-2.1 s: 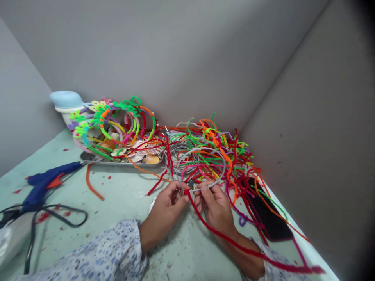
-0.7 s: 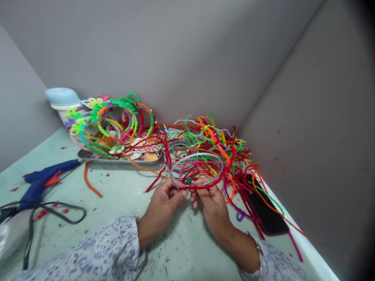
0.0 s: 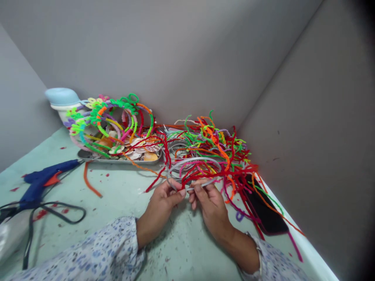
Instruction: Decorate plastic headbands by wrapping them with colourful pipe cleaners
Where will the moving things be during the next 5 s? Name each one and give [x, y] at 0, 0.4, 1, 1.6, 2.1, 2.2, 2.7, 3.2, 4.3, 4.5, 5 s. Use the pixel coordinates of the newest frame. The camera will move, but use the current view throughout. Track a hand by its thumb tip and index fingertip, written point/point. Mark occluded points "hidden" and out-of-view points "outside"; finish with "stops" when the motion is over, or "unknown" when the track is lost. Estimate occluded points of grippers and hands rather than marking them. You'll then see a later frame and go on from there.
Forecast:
white plastic headband: [196, 158] [196, 161] [196, 157] [197, 148] [197, 149] [197, 149] [196, 148] [196, 149] [195, 151] stops
red pipe cleaner: [220, 175] [220, 176] [218, 174] [214, 170] [215, 169] [215, 169] [214, 172] [214, 172] [216, 176] stops

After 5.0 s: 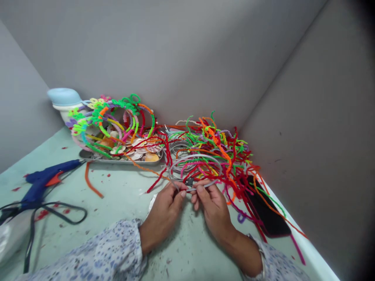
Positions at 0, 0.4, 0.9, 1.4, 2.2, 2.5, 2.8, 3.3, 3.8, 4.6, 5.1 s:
white plastic headband: [197, 155] [199, 155] [203, 178] [201, 173] [182, 139] [192, 146] [191, 147] [193, 147] [193, 145] [195, 153] [198, 145]
red pipe cleaner: [217, 177] [217, 177] [222, 180] [218, 180] [223, 188] [234, 213] [224, 202] [224, 196] [225, 196] [225, 200] [231, 204]
left hand: [184, 191]/[188, 192] [186, 190]/[190, 193] [186, 190]/[187, 198] [184, 189]/[184, 197] [183, 183]/[181, 188] [188, 189]/[185, 194] [191, 192]/[188, 197] [188, 188]/[188, 196] [193, 190]/[190, 199] [192, 190]/[189, 198] [189, 190]/[190, 195]
right hand: [199, 185]/[196, 188] [200, 185]/[196, 188] [199, 183]/[195, 189] [197, 183]/[192, 186] [192, 189]/[189, 186] [198, 186]/[194, 186] stops

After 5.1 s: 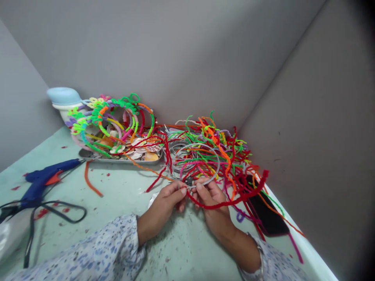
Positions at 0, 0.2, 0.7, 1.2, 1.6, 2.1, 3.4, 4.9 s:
white plastic headband: [197, 144] [200, 148] [201, 150] [201, 159] [200, 162] [195, 168] [198, 154] [200, 161]
red pipe cleaner: [230, 203] [226, 204] [232, 213] [217, 185] [214, 185] [213, 185] [214, 182] [217, 183]
left hand: [188, 189]/[189, 194] [188, 193]/[187, 189] [187, 190]/[185, 186] [187, 191]/[184, 189] [189, 191]/[183, 189] [186, 191]/[180, 191] [183, 187]/[183, 186] [188, 191]/[188, 186]
right hand: [198, 183]/[196, 184] [199, 183]/[197, 184] [198, 182]/[197, 184] [196, 185]/[194, 186] [195, 186]/[194, 187] [194, 188]/[191, 194] [196, 184]/[193, 186] [199, 184]/[196, 185]

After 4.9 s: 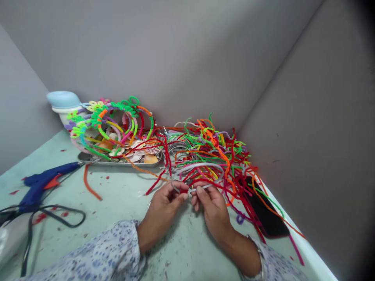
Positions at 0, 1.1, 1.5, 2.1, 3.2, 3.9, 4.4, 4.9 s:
white plastic headband: [199, 164] [193, 145] [195, 155] [195, 151] [201, 176] [211, 210] [202, 179] [187, 155]
red pipe cleaner: [216, 185] [217, 179] [214, 184] [217, 183] [220, 184] [214, 183] [217, 181] [202, 170]
left hand: [187, 194]/[187, 189] [187, 191]/[186, 195] [189, 193]/[186, 196] [188, 192]/[185, 197] [189, 193]/[186, 199] [187, 193]/[186, 199] [189, 193]/[188, 200] [183, 185]/[181, 188]
right hand: [199, 187]/[195, 188] [195, 190]/[189, 186] [195, 189]/[187, 188] [190, 194]/[187, 191] [189, 193]/[187, 197] [187, 193]/[187, 198] [188, 193]/[186, 199] [186, 195]/[186, 192]

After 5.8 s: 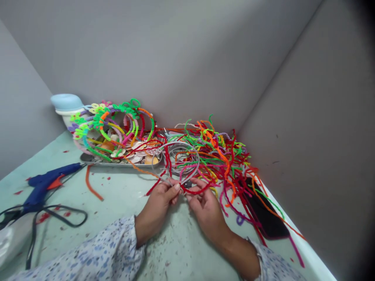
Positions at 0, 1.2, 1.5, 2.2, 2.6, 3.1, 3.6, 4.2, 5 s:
white plastic headband: [177, 143] [189, 154] [188, 156] [191, 160] [196, 155] [198, 161] [196, 172] [194, 176] [190, 184]
red pipe cleaner: [207, 187] [222, 205] [222, 205] [221, 201] [222, 199] [220, 199] [211, 186] [211, 187] [213, 191]
left hand: [183, 184]/[181, 188] [189, 191]/[186, 199] [190, 192]/[187, 201] [193, 191]/[186, 202] [190, 195]/[189, 196] [186, 194]/[185, 192] [187, 194]/[184, 194] [185, 191]/[183, 194] [184, 192]/[180, 198]
right hand: [189, 196]/[190, 182] [195, 191]/[191, 191] [195, 191]/[192, 191] [199, 186]/[196, 189] [200, 184]/[197, 189] [199, 184]/[196, 188] [198, 186]/[196, 190] [198, 187]/[194, 191] [195, 188]/[190, 198]

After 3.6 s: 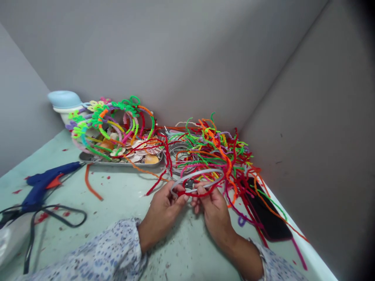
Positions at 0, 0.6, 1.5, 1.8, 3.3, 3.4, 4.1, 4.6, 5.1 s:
white plastic headband: [197, 173] [196, 176] [191, 185] [192, 183] [197, 174] [198, 166] [196, 162] stops
right hand: [200, 187]/[197, 191] [199, 188]/[196, 192] [196, 190]/[191, 200] [197, 189]/[191, 197] [199, 186]/[194, 194] [200, 186]/[195, 194] [201, 187]/[194, 196] [200, 188]/[196, 194] [201, 187]/[197, 192]

